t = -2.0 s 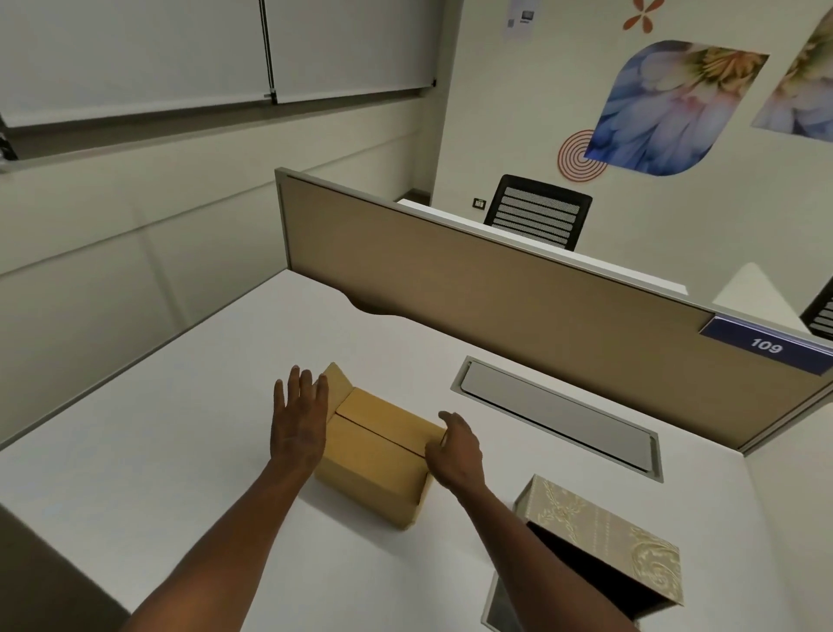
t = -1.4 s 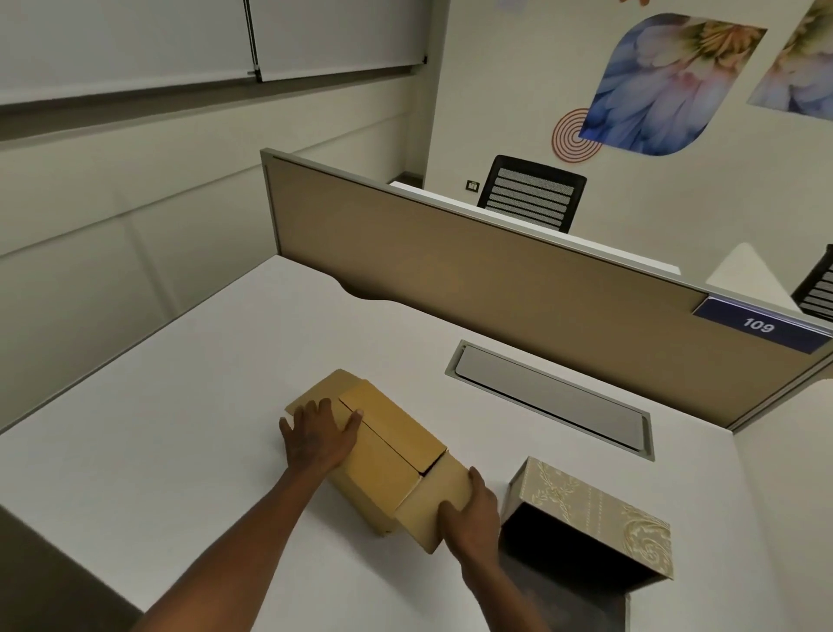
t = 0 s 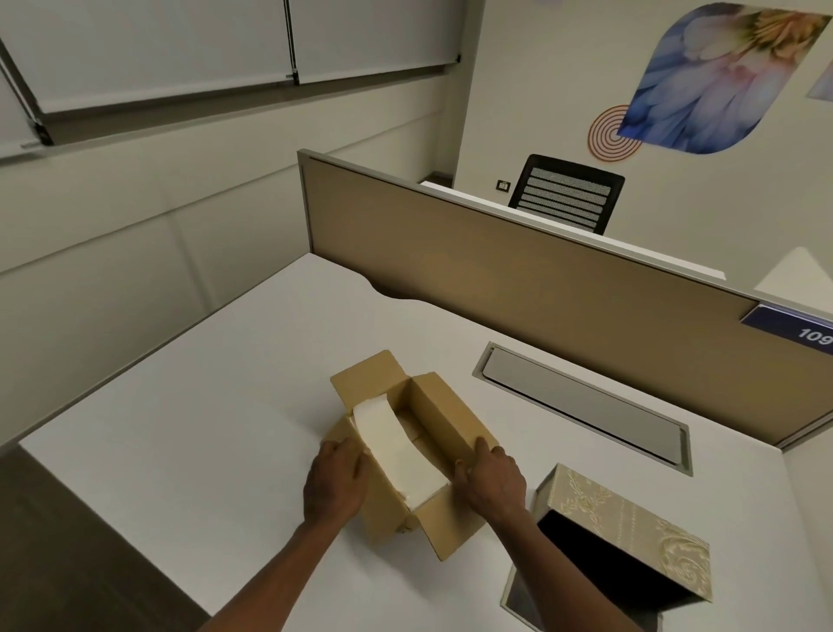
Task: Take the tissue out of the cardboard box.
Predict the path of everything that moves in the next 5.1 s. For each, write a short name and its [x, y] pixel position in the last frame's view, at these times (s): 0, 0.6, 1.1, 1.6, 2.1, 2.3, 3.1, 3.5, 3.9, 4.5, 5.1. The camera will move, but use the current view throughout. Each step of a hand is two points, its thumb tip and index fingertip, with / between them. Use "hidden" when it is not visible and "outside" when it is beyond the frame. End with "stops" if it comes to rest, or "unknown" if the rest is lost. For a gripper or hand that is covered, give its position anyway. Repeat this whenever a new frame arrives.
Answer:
brown cardboard box: [410, 456] [430, 450] [433, 451] [435, 450] [434, 449] [433, 450] [439, 451] [448, 451] [434, 445] stops
stack of white tissues: [397, 452] [397, 452] [408, 447] [409, 448] [407, 449] [407, 449] [410, 443] [429, 427] [451, 419] [482, 456] [547, 473]
left hand: [365, 451]/[358, 454] [386, 453]/[370, 432] [388, 452]/[375, 429] [390, 454]/[375, 429] [387, 455]/[372, 430] [386, 456]/[372, 431] [388, 455]/[373, 430] [392, 449]/[379, 426] [425, 387]/[429, 387] [488, 480]/[465, 428] [508, 499]/[497, 484]
right hand: [457, 459]/[477, 443] [442, 451]/[448, 433] [412, 434]/[433, 453] [403, 437]/[423, 454] [398, 433]/[427, 446] [401, 429]/[428, 442] [403, 442]/[430, 431] [421, 421]/[428, 422] [447, 408]/[445, 408] [488, 430]/[473, 433] [544, 449]/[549, 450]

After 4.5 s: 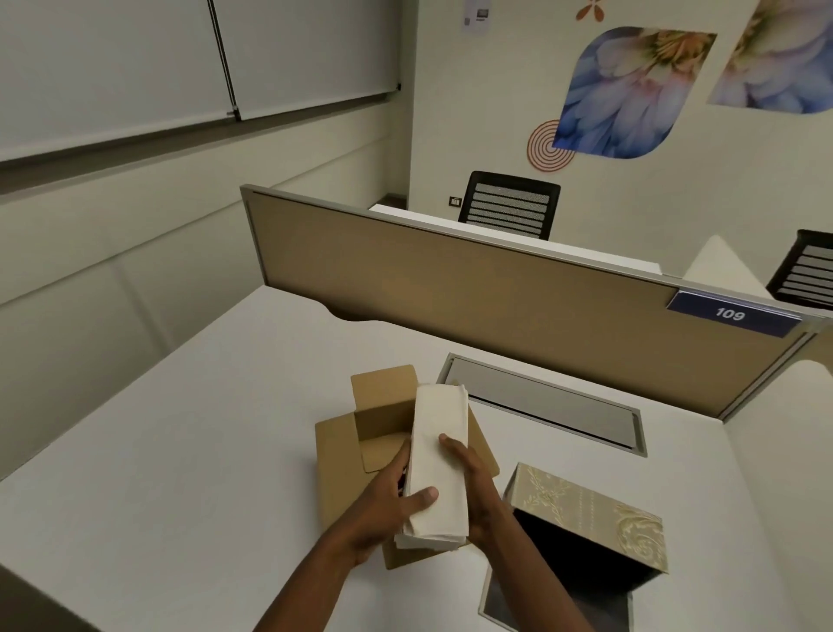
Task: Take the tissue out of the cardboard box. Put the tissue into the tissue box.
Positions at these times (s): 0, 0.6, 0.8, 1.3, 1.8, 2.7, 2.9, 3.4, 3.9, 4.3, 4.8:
stack of white tissues: [437, 465] [501, 474] [543, 476] [626, 530] [654, 608] [589, 599] [591, 590] [593, 586] [593, 587] [600, 590] [594, 585]
left hand: [444, 488]/[422, 440] [460, 502]/[455, 490] [490, 510]/[471, 476] [553, 516]/[527, 495] [578, 557]/[548, 523] [542, 540]/[510, 542] [533, 536]/[490, 528] [538, 538]/[500, 530] [533, 542]/[493, 529] [536, 549]/[506, 538] [532, 544]/[493, 528]
right hand: [441, 439]/[432, 444] [496, 450]/[505, 450] [540, 458]/[550, 455] [612, 511]/[644, 526] [749, 618]/[680, 606] [628, 588]/[611, 605] [636, 588]/outside [632, 592]/[641, 591] [637, 607]/[644, 607] [633, 608]/[636, 607] [627, 592]/[624, 594]

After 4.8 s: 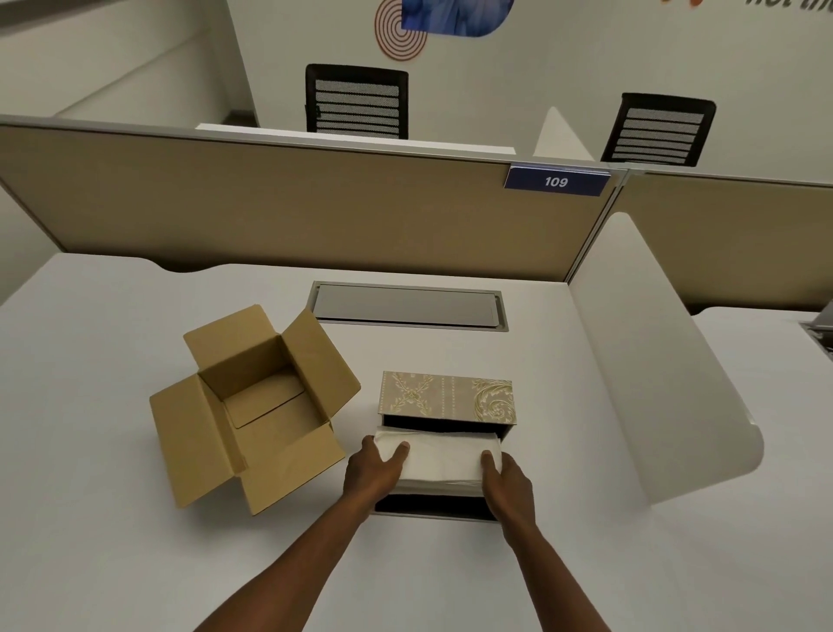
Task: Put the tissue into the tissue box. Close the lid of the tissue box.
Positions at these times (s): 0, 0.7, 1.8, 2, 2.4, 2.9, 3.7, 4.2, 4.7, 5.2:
beige patterned tissue box with lid: [446, 418] [446, 418] [446, 418] [446, 418] [445, 415] [446, 427] [443, 450] [444, 460] stops
left hand: [405, 440]/[374, 437] [397, 427]/[387, 438] [412, 455]/[404, 425] [389, 455]/[379, 437] [389, 450]/[380, 435] [399, 450]/[385, 444] [391, 463]/[386, 461] [398, 498]/[402, 510] [391, 476]/[397, 511] [376, 471]/[378, 505]
right hand: [488, 450]/[490, 451] [501, 459]/[502, 459] [498, 464]/[515, 439] [502, 421]/[520, 395] [436, 401]/[452, 372] [429, 430]/[447, 392] [407, 442]/[443, 432] [404, 477]/[412, 424] [410, 487]/[432, 451] [410, 496]/[434, 463]

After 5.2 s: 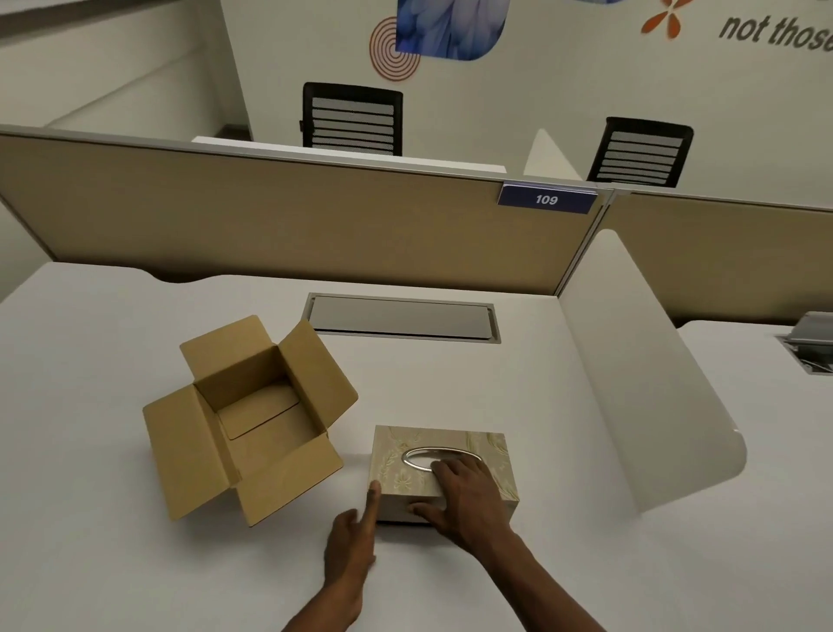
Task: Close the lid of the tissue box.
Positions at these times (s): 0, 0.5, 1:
left hand: [375, 481]/[375, 516] [389, 479]/[392, 490] [388, 490]/[388, 487]
right hand: [409, 506]/[432, 473] [420, 503]/[450, 465] [495, 487]/[511, 471]

